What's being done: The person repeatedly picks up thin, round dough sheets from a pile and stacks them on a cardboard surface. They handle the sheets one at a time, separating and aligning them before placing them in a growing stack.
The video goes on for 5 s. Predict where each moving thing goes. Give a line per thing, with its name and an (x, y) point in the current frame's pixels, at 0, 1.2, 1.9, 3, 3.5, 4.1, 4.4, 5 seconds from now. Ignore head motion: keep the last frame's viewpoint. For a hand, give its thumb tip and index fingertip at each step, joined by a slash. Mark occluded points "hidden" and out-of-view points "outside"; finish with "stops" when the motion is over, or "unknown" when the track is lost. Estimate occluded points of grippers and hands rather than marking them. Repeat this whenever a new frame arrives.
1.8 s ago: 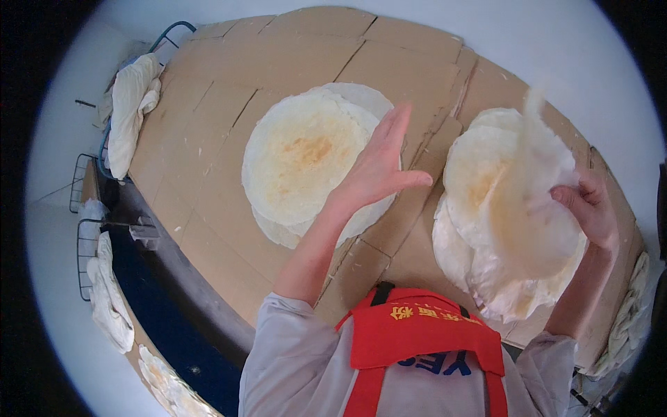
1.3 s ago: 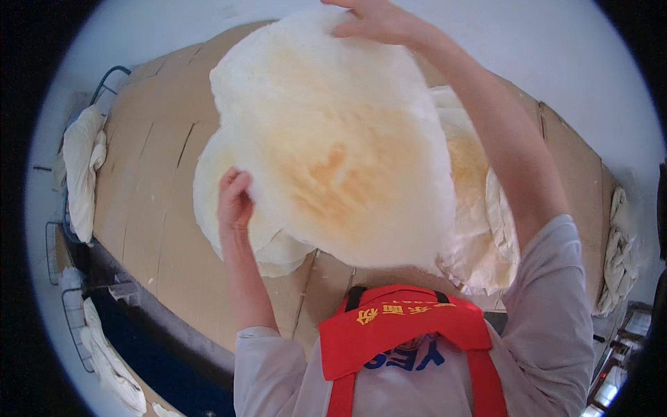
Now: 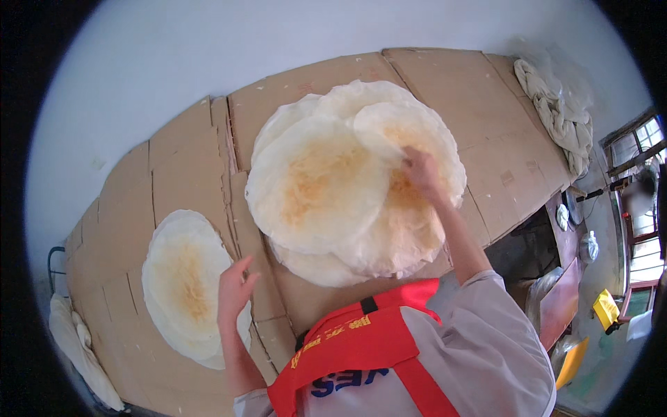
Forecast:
thin round dough sheet: (394, 133) (331, 152) stops
thin round dough sheet: hidden (349, 206) (505, 184) (325, 136) (191, 315) stops
thin round dough sheet: hidden hidden (330, 224) (337, 231) (340, 215) (339, 226) (335, 228) (441, 200)
left hand: (255, 277)/(250, 257) (289, 229)/(288, 224) (266, 248)/(266, 244) (278, 273)/(284, 265) (284, 281)/(289, 270) (291, 273)/(297, 268) (288, 278)/(291, 270) (290, 267)/(292, 262)
right hand: (408, 166)/(401, 147) (315, 244)/(314, 234) (562, 152)/(558, 151) (265, 89)/(262, 81) (227, 316)/(200, 306) (295, 289)/(291, 267) (301, 283)/(295, 272) (463, 157)/(462, 157)

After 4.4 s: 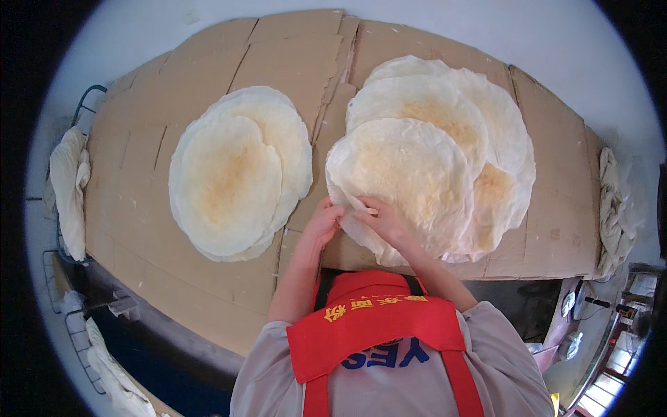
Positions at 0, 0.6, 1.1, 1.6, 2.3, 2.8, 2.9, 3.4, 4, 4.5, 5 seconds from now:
thin round dough sheet: (422, 109) (422, 109) (422, 109) (422, 109) (422, 109) (422, 109) (421, 132) (429, 129) (414, 160) (413, 163) (519, 149)
thin round dough sheet: (401, 186) (496, 220) (594, 221) (498, 121) (498, 121) (498, 121) (498, 121) (498, 121) (498, 121) (498, 121) hidden
thin round dough sheet: hidden (402, 197) (414, 203) (404, 185) (199, 161) (204, 152) (198, 161) stops
left hand: (345, 202)/(350, 197) (349, 195)/(352, 192) (350, 186)/(357, 190) (366, 187)/(372, 174) (180, 195)/(161, 185) (236, 188)/(233, 170) (243, 201)/(244, 184) (315, 173)/(321, 159) (346, 187)/(358, 186) (366, 191)/(367, 185) (334, 189)/(336, 185)
right hand: (357, 213)/(355, 201) (543, 194)/(541, 193) (614, 189)/(608, 190) (385, 222)/(389, 191) (496, 175)/(493, 161) (449, 187)/(460, 158) (452, 175)/(475, 153) (478, 124)/(479, 118) (371, 217)/(375, 184) (380, 204)/(383, 191) (581, 152)/(578, 149)

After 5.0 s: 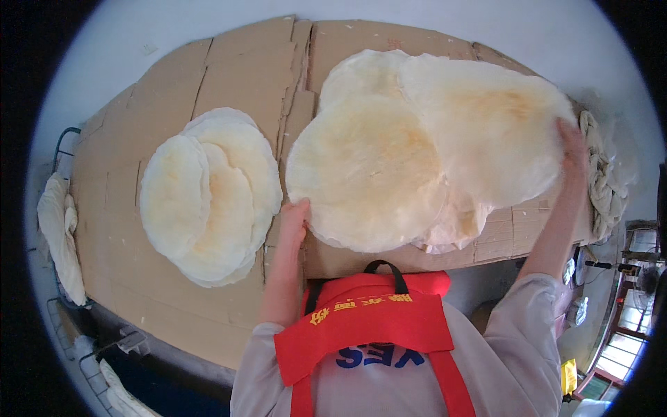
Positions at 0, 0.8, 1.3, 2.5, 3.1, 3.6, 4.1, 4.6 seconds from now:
thin round dough sheet: (490, 127) (444, 100) hidden hidden hidden hidden hidden hidden
thin round dough sheet: (365, 174) (360, 160) (488, 116) hidden (446, 101) (446, 101) (457, 97) (472, 66)
thin round dough sheet: hidden hidden (357, 171) (396, 137) (278, 159) (216, 196) stops
left hand: (307, 199)/(309, 194) (326, 197)/(327, 192) (302, 199)/(302, 196) (291, 172)/(321, 164) (216, 178)/(212, 161) (254, 208)/(228, 180) (265, 213)/(257, 189) (295, 212)/(293, 194)
right hand: (557, 120)/(553, 118) (333, 209)/(330, 193) (549, 114)/(549, 108) (474, 145)/(472, 131) (384, 134)/(379, 120) (291, 203)/(294, 205) (447, 144)/(454, 127) (489, 75)/(488, 73)

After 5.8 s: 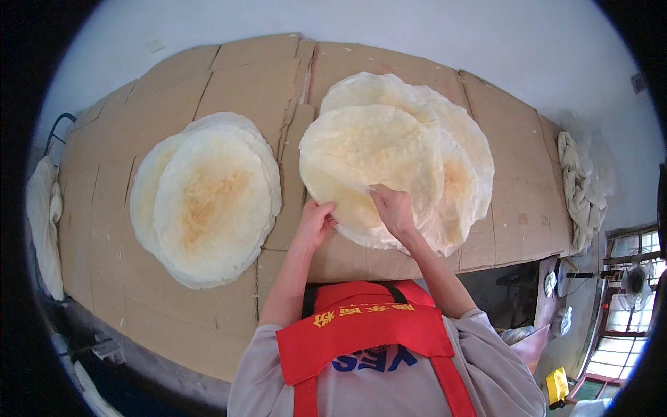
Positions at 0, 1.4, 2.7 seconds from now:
thin round dough sheet: (370, 167) (186, 207) (186, 207)
thin round dough sheet: hidden (361, 171) (438, 96)
left hand: (330, 197)/(335, 193) (331, 213)/(329, 195) (309, 207)/(312, 198)
right hand: (368, 199)/(370, 193) (261, 164)/(264, 136) (424, 63)/(434, 72)

